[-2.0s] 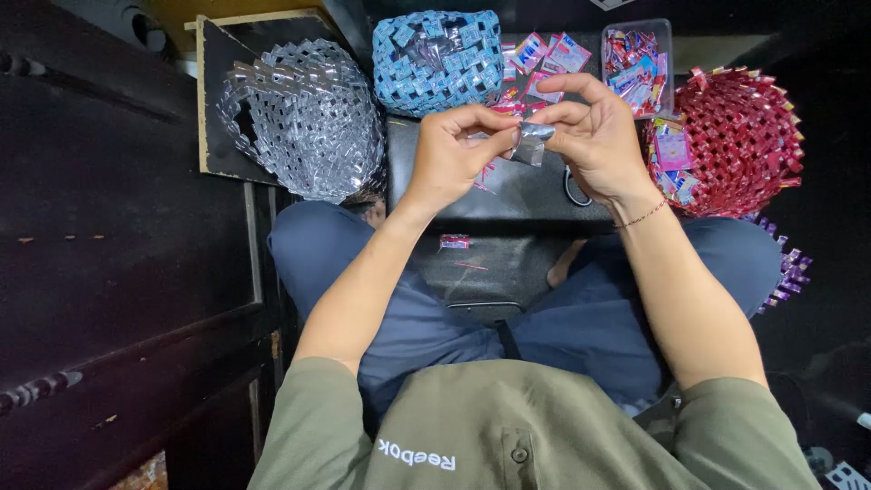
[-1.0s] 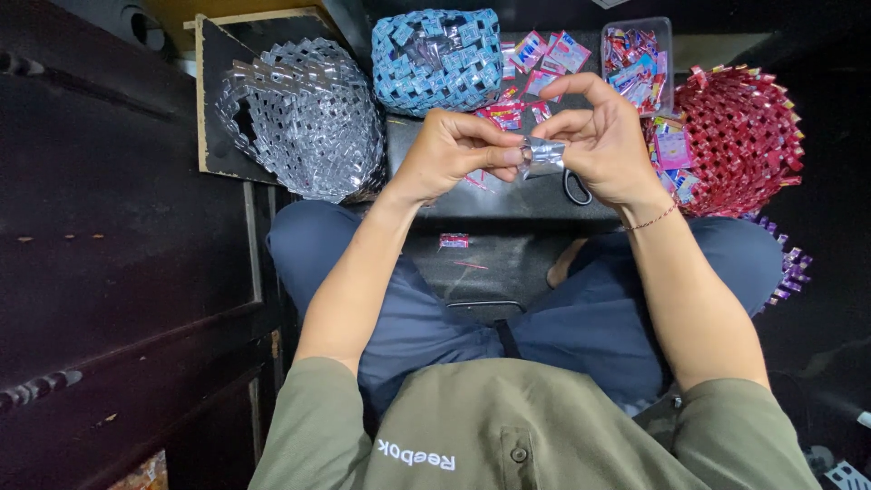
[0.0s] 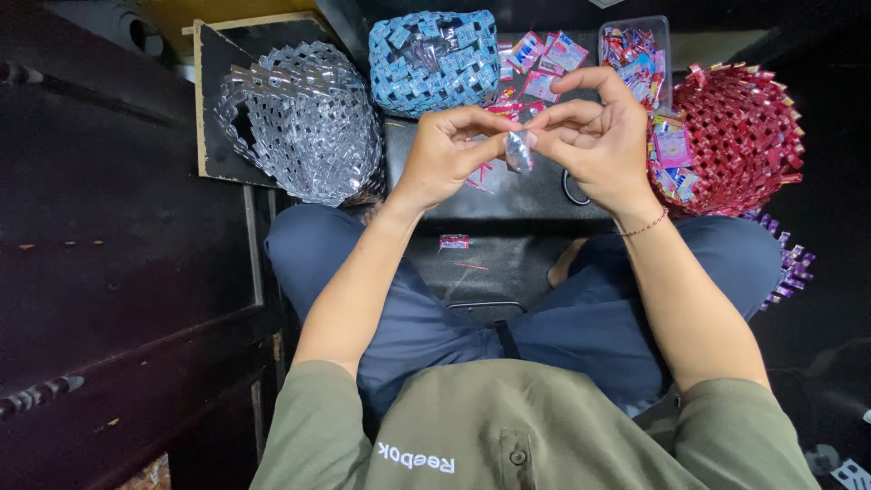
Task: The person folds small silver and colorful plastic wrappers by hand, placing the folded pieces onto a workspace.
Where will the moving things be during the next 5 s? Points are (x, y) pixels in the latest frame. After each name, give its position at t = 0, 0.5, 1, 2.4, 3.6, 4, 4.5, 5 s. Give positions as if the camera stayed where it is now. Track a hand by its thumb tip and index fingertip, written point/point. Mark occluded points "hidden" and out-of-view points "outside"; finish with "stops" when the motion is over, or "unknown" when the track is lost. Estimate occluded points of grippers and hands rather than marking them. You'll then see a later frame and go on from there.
silver foil wrapper: (519, 150) (529, 154) (533, 162) (506, 131) (524, 147) (526, 151) (522, 149) (520, 145)
left hand: (517, 139)/(516, 131) (523, 141)/(527, 129) (528, 149)/(533, 142) (491, 119)/(495, 111) (513, 133)/(522, 124) (520, 137)/(527, 124) (513, 136)/(520, 123) (515, 135)/(517, 119)
right hand: (526, 136)/(557, 91) (536, 129)/(534, 127) (538, 136)/(545, 137) (527, 143)/(534, 128) (536, 131)/(537, 119) (533, 137)/(540, 131) (527, 142)/(531, 133) (538, 124)/(532, 127)

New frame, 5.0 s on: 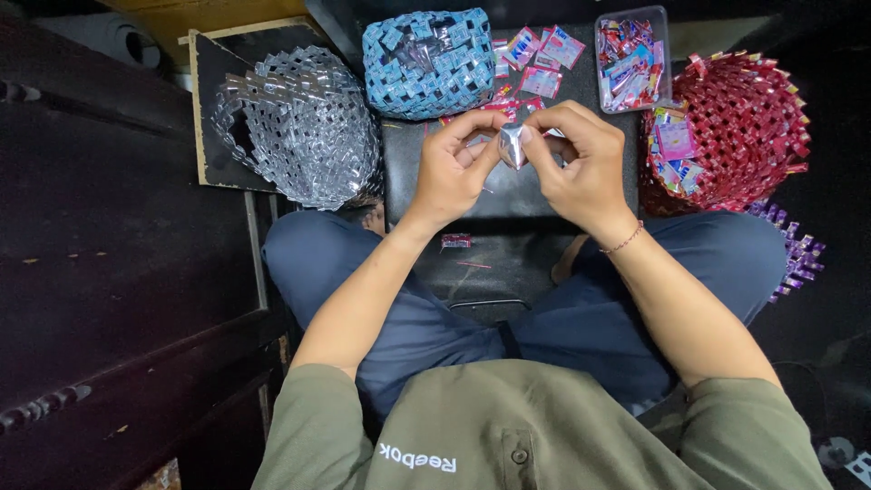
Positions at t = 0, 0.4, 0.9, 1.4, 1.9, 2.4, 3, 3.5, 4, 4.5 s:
silver foil wrapper: (512, 146) (513, 147) (507, 131) (509, 117) (514, 107) (506, 106) (511, 107) (514, 109) (511, 113) (507, 130)
left hand: (507, 136)/(508, 120) (511, 138)/(515, 125) (493, 126)/(492, 117) (492, 120)/(490, 105) (505, 126)/(505, 116) (500, 123)/(501, 119) (503, 125)/(507, 119) (499, 127)/(502, 124) (500, 129)/(495, 125) (522, 147)/(490, 119)
right hand: (528, 124)/(523, 128) (525, 123)/(522, 124) (544, 114)/(531, 98) (516, 133)/(526, 128) (530, 120)/(524, 114) (519, 127)/(515, 116) (515, 129)/(520, 112) (514, 128)/(518, 119) (516, 130)/(512, 127) (529, 129)/(523, 127)

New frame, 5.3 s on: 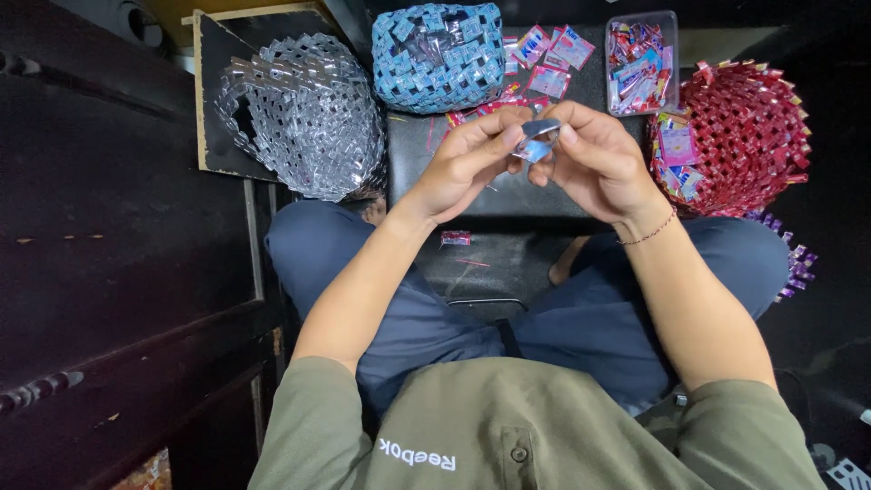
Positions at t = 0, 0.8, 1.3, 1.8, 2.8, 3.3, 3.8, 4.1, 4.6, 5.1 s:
silver foil wrapper: (536, 139) (536, 145) (530, 142) (522, 141) (514, 154) (518, 160) (510, 161) (510, 148) (511, 152) (518, 164)
left hand: (518, 132)/(531, 145) (518, 129)/(521, 148) (514, 122)/(521, 133) (510, 121)/(517, 130) (515, 131)/(517, 143) (518, 140)/(520, 155) (518, 135)/(519, 155) (516, 127)/(521, 146) (507, 125)/(510, 147) (519, 155)/(509, 168)
right hand: (558, 129)/(542, 141) (556, 130)/(546, 156) (545, 113)/(533, 142) (539, 125)/(534, 143) (525, 149)/(522, 152) (526, 151)/(519, 169) (529, 145)/(527, 170) (539, 142)/(529, 148) (532, 158)/(518, 154) (525, 159)/(527, 174)

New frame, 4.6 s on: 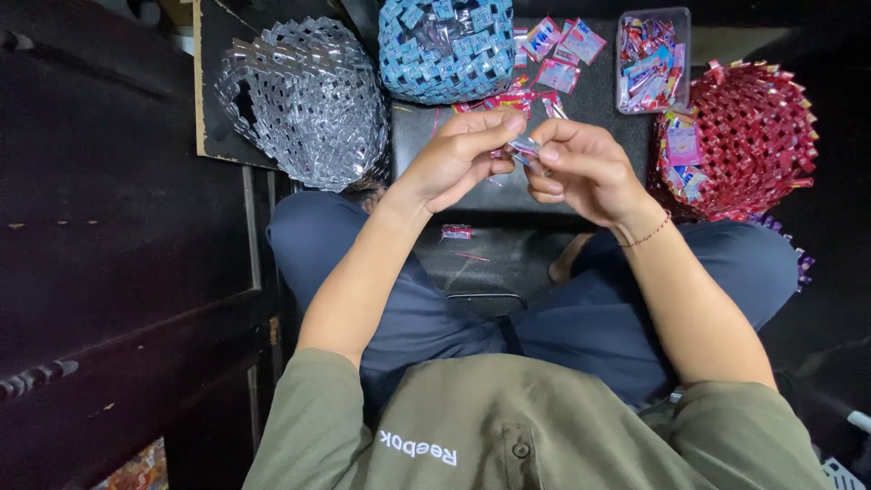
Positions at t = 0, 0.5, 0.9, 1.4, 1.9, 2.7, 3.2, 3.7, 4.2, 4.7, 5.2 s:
silver foil wrapper: (524, 150) (532, 162) (543, 163) (539, 140) (546, 133) (537, 123) (542, 130) (541, 123) (538, 121) (537, 118) (546, 117)
left hand: (522, 121)/(524, 144) (533, 153)/(522, 165) (539, 159)/(526, 158) (535, 141)/(517, 134) (537, 131)/(526, 126) (539, 133)/(541, 111) (538, 128)/(531, 121) (536, 125)/(547, 117) (542, 127)/(539, 119) (537, 123)/(530, 116) (537, 122)/(528, 120)
right hand: (545, 156)/(531, 151) (539, 157)/(540, 173) (549, 154)/(544, 169) (547, 138)/(556, 134) (533, 148)/(558, 115) (547, 128)/(556, 129) (542, 138)/(556, 133) (541, 134)/(572, 105) (554, 123)/(571, 103) (560, 122)/(590, 88) (546, 125)/(551, 124)

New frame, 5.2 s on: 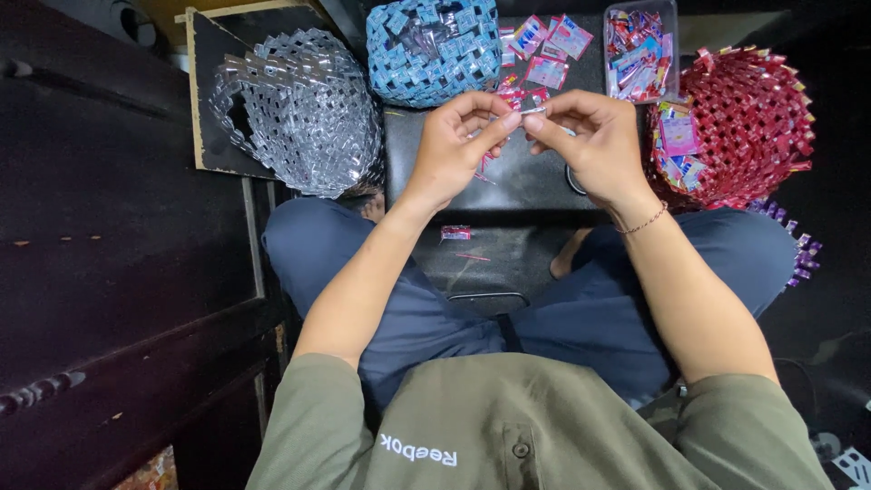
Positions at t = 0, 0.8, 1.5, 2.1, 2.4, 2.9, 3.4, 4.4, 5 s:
silver foil wrapper: (525, 113) (533, 114) (537, 112) (536, 106) (530, 113) (526, 111) (516, 117) (496, 120) (490, 134)
left hand: (516, 119)/(508, 117) (517, 120)/(526, 104) (528, 132)/(527, 114) (524, 135)/(523, 119) (519, 131)/(520, 119) (511, 124)/(509, 116) (506, 122)/(509, 110) (488, 136)/(484, 132) (487, 141)/(490, 126)
right hand: (526, 121)/(532, 120) (553, 93)/(536, 121) (538, 109)/(540, 112) (518, 122)/(531, 115) (533, 108)/(532, 114) (527, 115)/(533, 104) (524, 123)/(529, 113) (514, 124)/(509, 109) (500, 138)/(501, 126)

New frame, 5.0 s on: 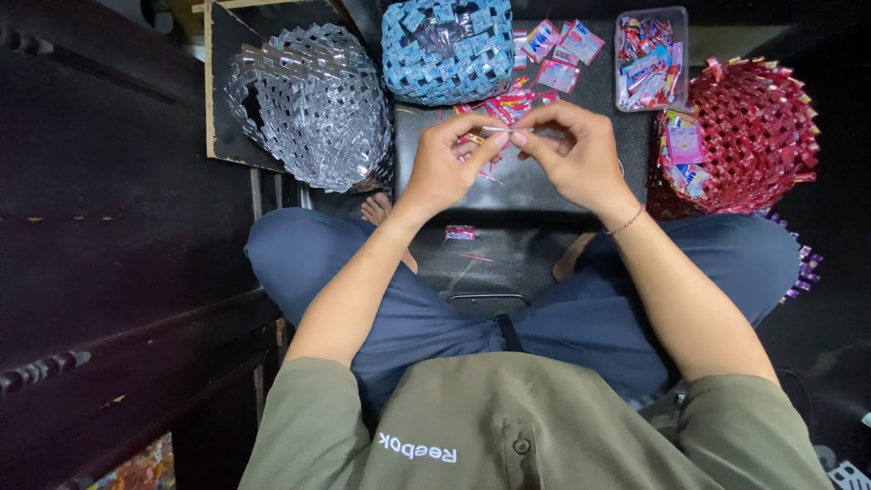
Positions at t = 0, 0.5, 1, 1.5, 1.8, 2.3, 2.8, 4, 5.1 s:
silver foil wrapper: (505, 129) (506, 141) (518, 130) (511, 130) (508, 132) (505, 130) (478, 76) hidden hidden
left hand: (502, 137)/(505, 122) (499, 148)/(499, 139) (512, 135)/(515, 125) (501, 132)/(500, 123) (497, 134)/(496, 122) (496, 126)/(497, 120) (482, 124)/(475, 108) (481, 163)/(467, 156) (494, 147)/(486, 138)
right hand: (514, 134)/(516, 122) (533, 141)/(526, 142) (528, 136)/(532, 126) (522, 137)/(525, 128) (522, 139)/(526, 117) (520, 143)/(519, 130) (491, 86)/(495, 80) (566, 97)/(567, 88) (556, 73)/(561, 72)

